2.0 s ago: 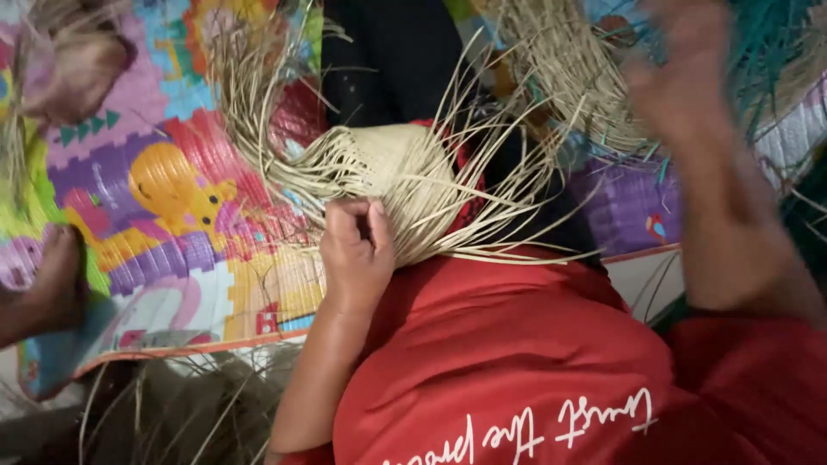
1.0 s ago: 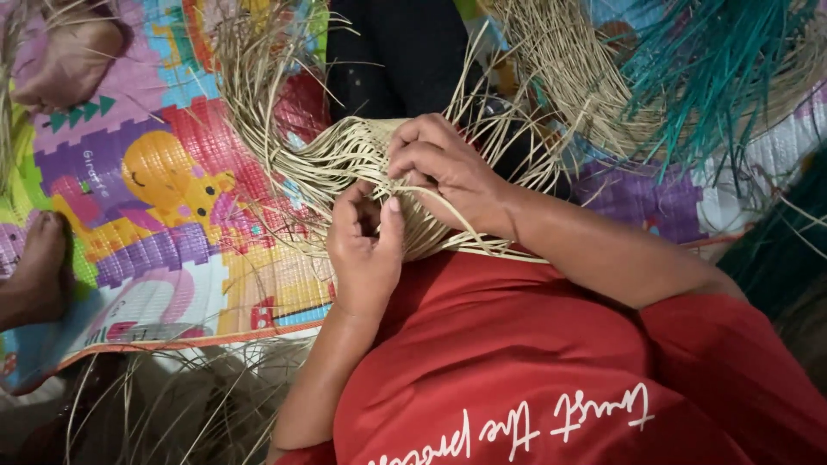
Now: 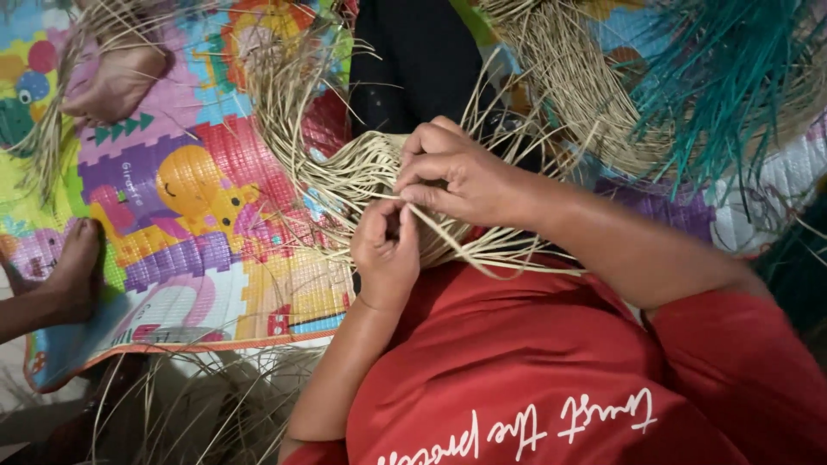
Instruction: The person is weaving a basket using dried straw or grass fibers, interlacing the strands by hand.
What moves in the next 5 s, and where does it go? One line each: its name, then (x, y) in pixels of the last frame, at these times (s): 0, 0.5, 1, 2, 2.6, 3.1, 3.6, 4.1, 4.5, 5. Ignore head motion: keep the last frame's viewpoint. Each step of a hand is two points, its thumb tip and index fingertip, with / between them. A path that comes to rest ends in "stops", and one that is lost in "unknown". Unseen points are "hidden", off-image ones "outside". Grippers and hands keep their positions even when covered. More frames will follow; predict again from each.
left hand: (407, 204)/(405, 204) (408, 208)/(406, 204) (401, 204)/(402, 201) (390, 195)/(396, 195) (413, 201)/(402, 195) (403, 193)/(402, 194) (393, 188)/(388, 196) (382, 190)/(379, 197) (376, 201)/(366, 208) (388, 201)/(369, 195)
right hand: (403, 194)/(403, 194) (399, 197)/(402, 208) (416, 199)/(404, 197) (403, 185)/(402, 187) (402, 183)/(401, 180) (406, 189)/(419, 185) (533, 78)/(528, 63) (691, 41)/(701, 58) (405, 128)/(425, 136) (423, 142)/(445, 146)

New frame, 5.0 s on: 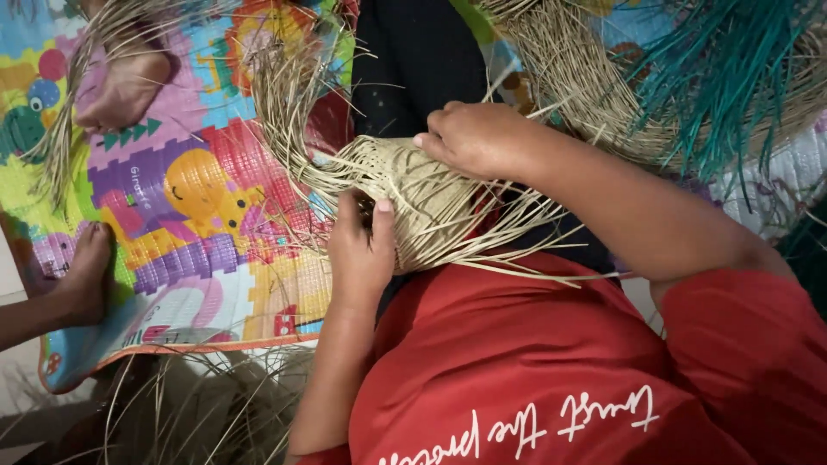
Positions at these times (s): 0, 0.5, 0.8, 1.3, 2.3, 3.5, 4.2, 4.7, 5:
left hand: (387, 198)/(370, 193) (398, 197)/(382, 198) (403, 215)/(386, 208) (412, 243)/(383, 206) (414, 229)/(376, 224) (246, 295)/(227, 287) (405, 233)/(390, 225) (410, 234)/(390, 227) (407, 231)/(399, 234)
right hand: (422, 139)/(444, 144) (419, 149)/(452, 157) (437, 146)/(452, 155) (458, 158)/(457, 140) (409, 214)/(406, 205) (405, 205)/(408, 207) (413, 205)/(396, 205) (415, 201)/(395, 207) (415, 216)/(396, 218)

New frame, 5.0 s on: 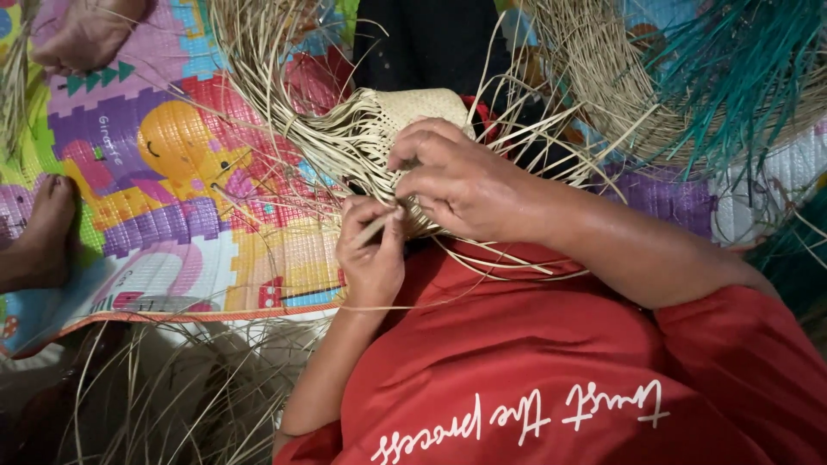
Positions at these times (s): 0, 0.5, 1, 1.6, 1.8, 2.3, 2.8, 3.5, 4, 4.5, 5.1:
left hand: (401, 207)/(393, 209) (401, 211)/(399, 207) (401, 209)/(388, 207) (404, 212)/(394, 204) (404, 212)/(388, 201) (406, 206)/(396, 202) (390, 203)/(394, 198) (396, 199)/(400, 199) (395, 200)/(391, 194) (402, 199)/(396, 194) (394, 198)/(380, 193)
right hand: (415, 191)/(395, 192) (398, 212)/(401, 200) (406, 213)/(405, 204) (385, 199)/(392, 194) (396, 208)/(395, 206) (404, 205)/(384, 190) (409, 202)/(405, 202) (406, 188)/(409, 183) (558, 56)/(551, 52) outside (393, 189)/(396, 176)

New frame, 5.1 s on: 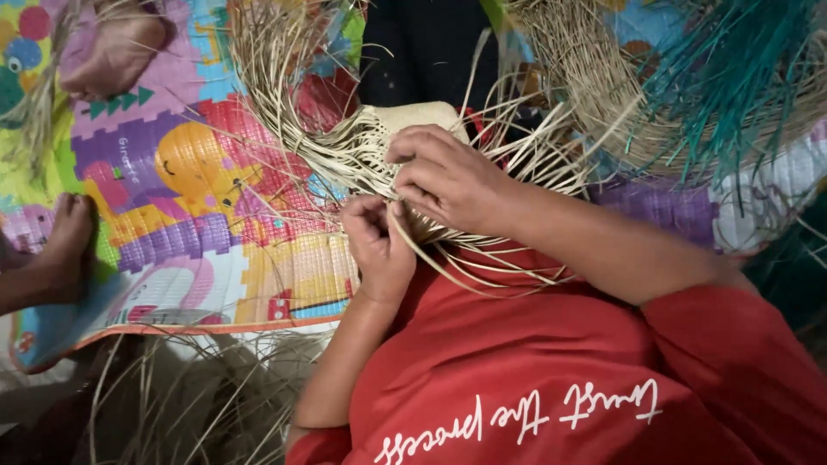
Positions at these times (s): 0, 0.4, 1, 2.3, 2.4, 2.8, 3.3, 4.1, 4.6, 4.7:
left hand: (395, 205)/(383, 201) (387, 208)/(388, 197) (402, 207)/(402, 202) (400, 206)/(386, 197) (406, 207)/(391, 199) (412, 200)/(401, 194) (398, 203)/(406, 198) (401, 204)/(408, 204) (403, 201)/(394, 197) (405, 201)/(395, 199)
right hand: (395, 195)/(398, 184) (397, 183)/(398, 179) (401, 192)/(396, 190) (404, 198)/(396, 196) (400, 196)/(394, 193) (389, 186)/(395, 188) (434, 213)/(429, 215) (415, 196)/(427, 189) (526, 101)/(520, 108) (595, 66)/(579, 61)

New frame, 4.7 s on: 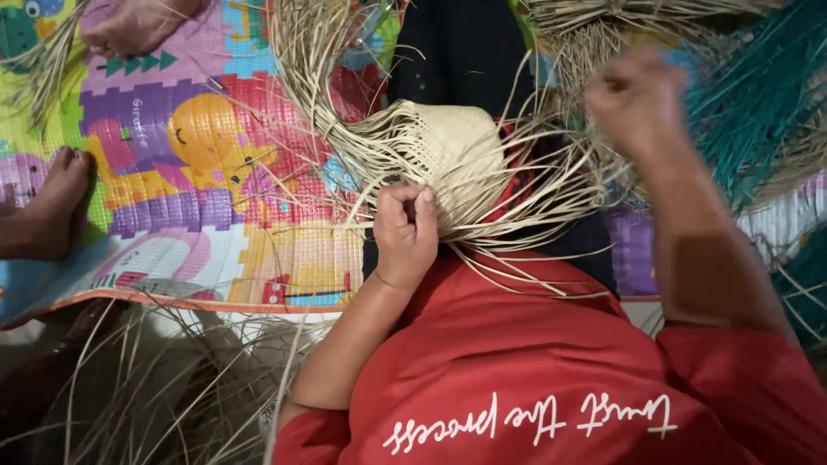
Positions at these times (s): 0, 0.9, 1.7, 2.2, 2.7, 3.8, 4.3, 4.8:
right hand: (614, 91)/(600, 85) (428, 183)/(416, 177) (420, 182)/(417, 175) (422, 184)/(420, 183) (419, 204)/(425, 201) (413, 188)/(419, 185) (410, 176)/(412, 177) (415, 185)/(419, 195)

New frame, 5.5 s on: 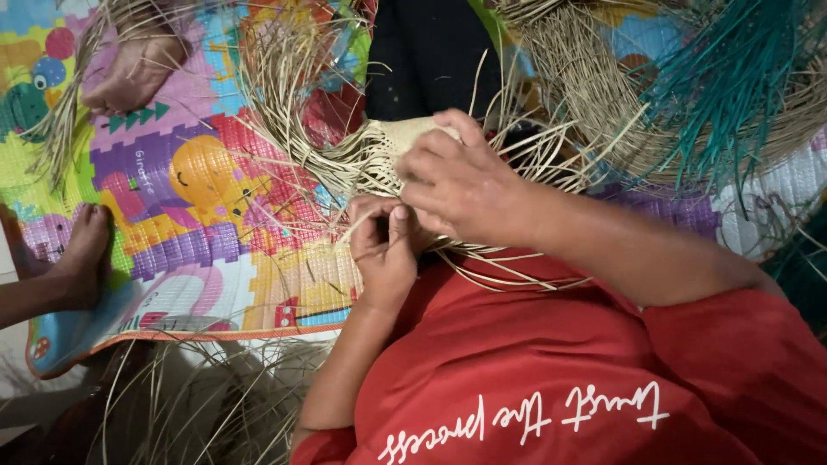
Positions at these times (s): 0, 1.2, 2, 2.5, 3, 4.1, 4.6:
left hand: (398, 204)/(402, 208) (403, 209)/(387, 198) (401, 213)/(394, 214) (406, 222)/(407, 222) (408, 222)/(408, 222) (387, 214)/(385, 215) (371, 231)/(360, 236)
right hand: (408, 200)/(419, 195) outside (399, 205)/(399, 202) (402, 194)/(403, 198) (411, 188)/(398, 197) (417, 208)/(416, 208) (421, 206)/(417, 208)

